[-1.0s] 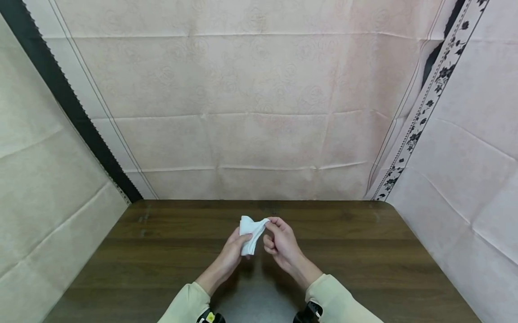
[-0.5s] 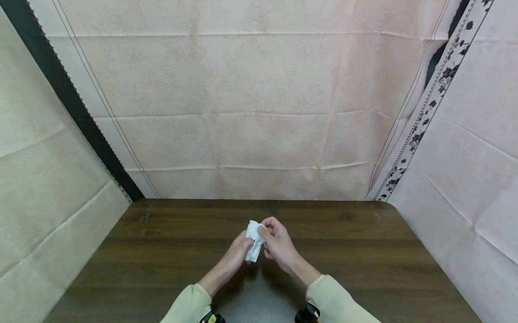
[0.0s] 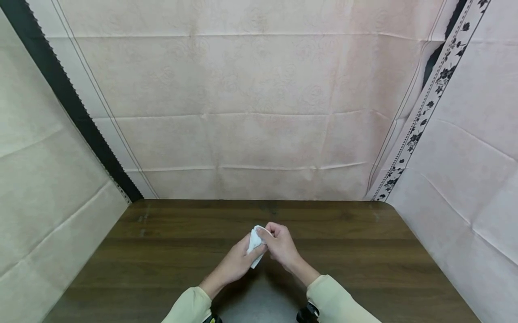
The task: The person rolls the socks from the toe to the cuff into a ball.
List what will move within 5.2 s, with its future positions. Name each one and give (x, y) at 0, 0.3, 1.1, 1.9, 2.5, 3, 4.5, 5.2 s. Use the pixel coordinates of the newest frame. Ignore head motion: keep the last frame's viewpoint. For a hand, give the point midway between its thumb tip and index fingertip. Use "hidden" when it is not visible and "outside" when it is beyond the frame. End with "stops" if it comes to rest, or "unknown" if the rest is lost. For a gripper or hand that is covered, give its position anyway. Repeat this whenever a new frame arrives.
white rolled socks: (257, 245) (260, 247) (256, 244) (251, 239) (250, 240) (252, 245) (255, 223) (254, 231)
left hand: (264, 241) (263, 249) (258, 244) (250, 234) (249, 235) (253, 244) (234, 222) (234, 222)
right hand: (259, 234) (264, 234) (262, 236) (257, 239) (257, 233) (251, 242) (259, 228) (258, 234)

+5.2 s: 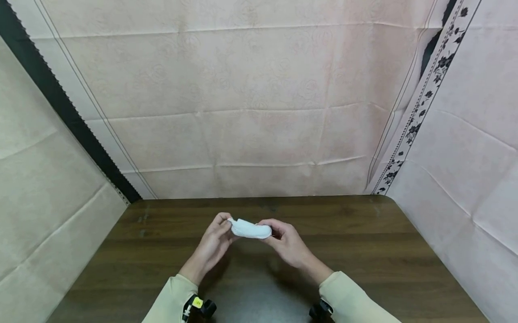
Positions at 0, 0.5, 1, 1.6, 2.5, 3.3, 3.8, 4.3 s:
white rolled socks: (251, 230) (252, 237) (254, 240) (257, 248) (258, 248) (262, 241) (261, 241) (265, 244)
left hand: (231, 221) (242, 234) (244, 236) (247, 242) (255, 246) (251, 239) (250, 236) (254, 241)
right hand: (256, 232) (257, 238) (261, 241) (259, 247) (262, 250) (260, 237) stops

